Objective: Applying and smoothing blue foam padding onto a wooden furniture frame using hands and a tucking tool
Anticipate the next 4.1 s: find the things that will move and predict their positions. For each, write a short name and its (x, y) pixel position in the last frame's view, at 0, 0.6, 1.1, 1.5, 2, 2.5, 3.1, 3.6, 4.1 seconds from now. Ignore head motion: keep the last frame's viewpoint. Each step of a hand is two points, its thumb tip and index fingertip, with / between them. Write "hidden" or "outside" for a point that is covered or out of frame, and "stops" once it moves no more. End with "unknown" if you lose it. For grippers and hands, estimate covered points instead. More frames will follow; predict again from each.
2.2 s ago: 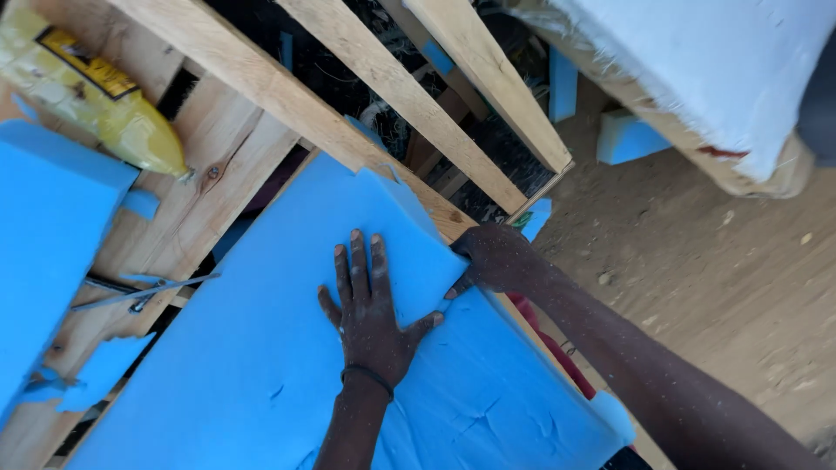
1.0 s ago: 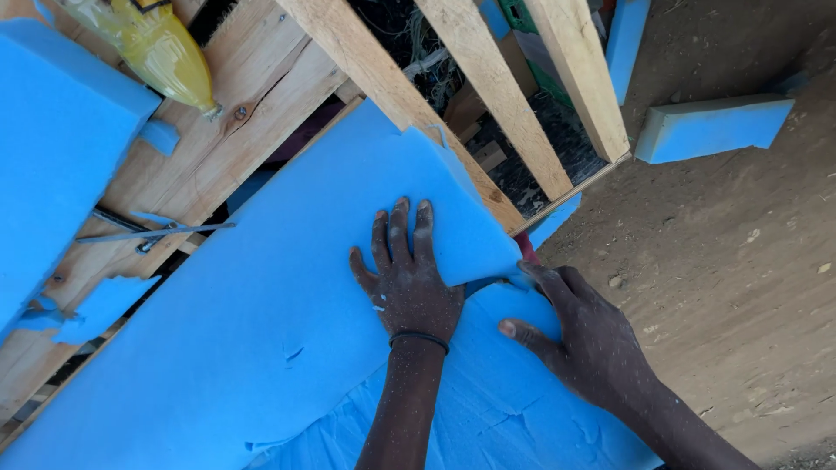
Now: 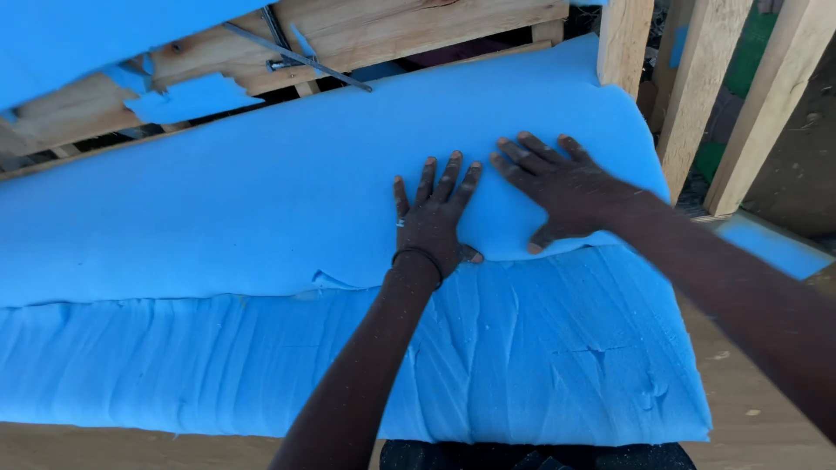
left hand: (477, 257)/(481, 165) (473, 228)/(488, 154) (476, 237)/(490, 155) (473, 238)/(489, 159) (476, 237)/(493, 161) (482, 257)/(491, 162) (438, 266)/(413, 176) (420, 222)/(423, 183) (423, 265)/(367, 189)
right hand: (523, 263)/(493, 161) (518, 188)/(484, 147) (521, 192)/(481, 144) (522, 204)/(488, 149) (521, 203)/(487, 156) (538, 227)/(485, 151) (534, 234)/(493, 153) (543, 255)/(504, 149) (431, 263)/(417, 164)

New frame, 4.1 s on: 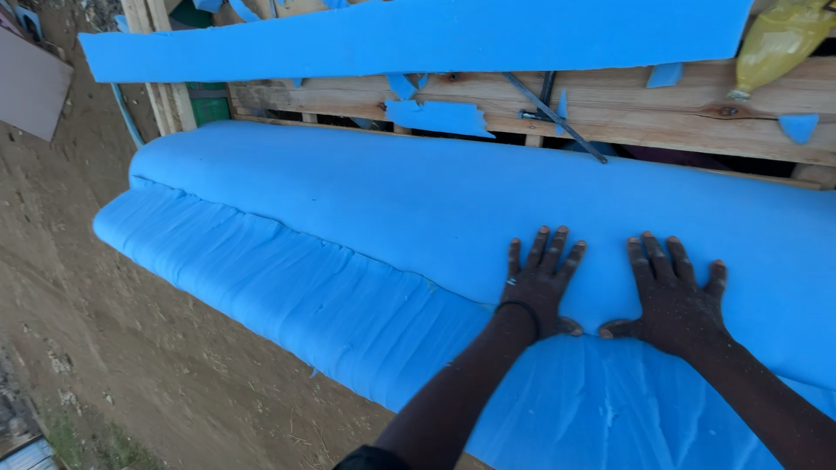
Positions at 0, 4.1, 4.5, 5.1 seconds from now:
thin metal saw blade: (554, 117) hidden (334, 286) (319, 292)
right hand: (599, 335)/(633, 241) (693, 209)/(699, 169) (830, 320)/outside outside

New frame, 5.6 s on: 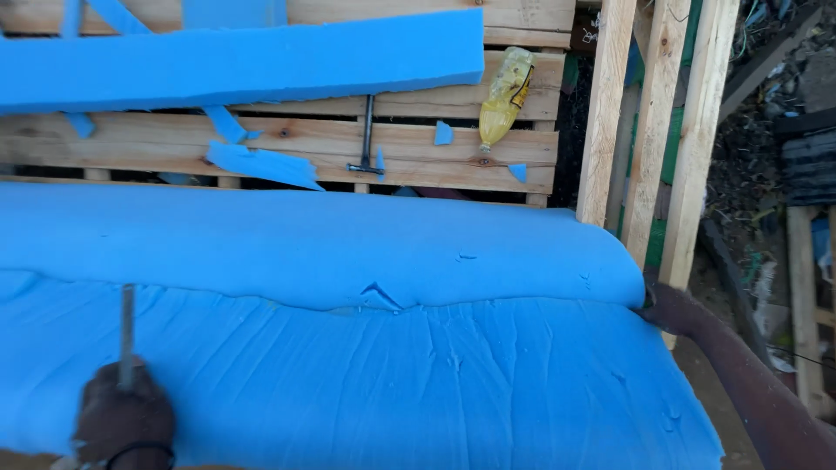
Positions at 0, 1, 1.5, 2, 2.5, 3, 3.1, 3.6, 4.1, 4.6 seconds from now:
thin metal saw blade: (127, 342) outside outside outside outside outside outside outside outside outside
left hand: (145, 366)/(138, 374) outside outside outside outside outside (827, 410)/(826, 400) outside outside outside/(671, 445)
right hand: (632, 310)/(632, 275) outside outside outside outside outside outside outside outside outside

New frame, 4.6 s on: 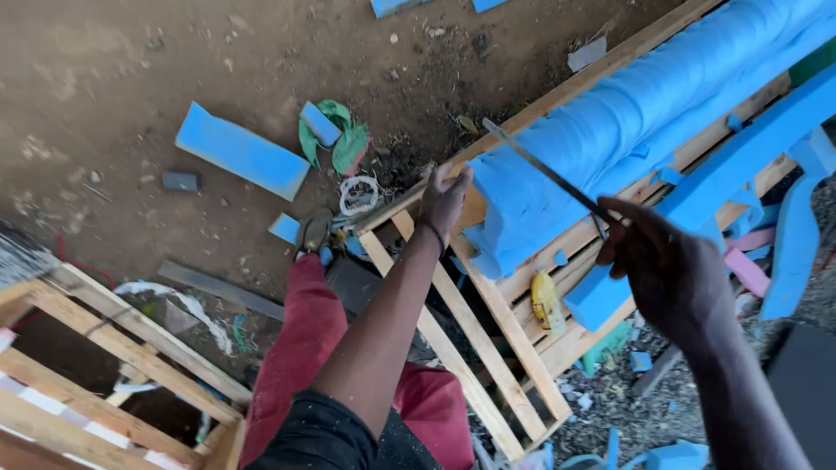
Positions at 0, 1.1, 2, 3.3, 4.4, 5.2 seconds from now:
thin metal saw blade: (551, 175) (503, 141) (544, 208) (533, 260) (520, 259) (508, 244)
narrow blue foam offcut strip: hidden hidden hidden (492, 175) (449, 204) (445, 184)
left hand: (469, 171)/(451, 164) (480, 160)/(474, 174) (481, 165)/(464, 169) (517, 207)/(494, 191) (472, 217)/(442, 193) (505, 222)/(481, 210)
right hand: (627, 241)/(602, 204) (517, 117)/(537, 130) (590, 242)/(577, 222) (553, 301)/(553, 289) (532, 289)/(531, 291) (514, 266)/(517, 273)

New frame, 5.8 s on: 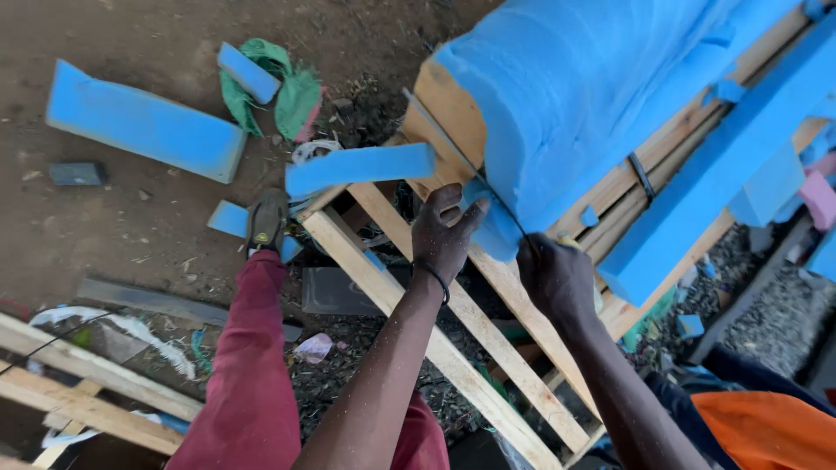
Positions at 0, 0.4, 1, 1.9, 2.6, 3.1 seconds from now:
thin metal saw blade: (468, 166) (509, 222) (515, 235) (488, 211) (521, 246) (526, 267)
short blue foam offcut: (491, 222) (487, 230) (488, 234) (484, 227) (469, 223) (454, 232)
left hand: (480, 199)/(450, 188) (488, 206)/(460, 188) (456, 191)/(458, 192) (437, 202)/(437, 208) (491, 226)/(458, 210) (486, 228)/(437, 221)
right hand: (520, 260)/(528, 267) (580, 309)/(571, 274) (587, 316)/(562, 291) (555, 298)/(537, 263) (564, 313)/(571, 323) (562, 329)/(566, 325)

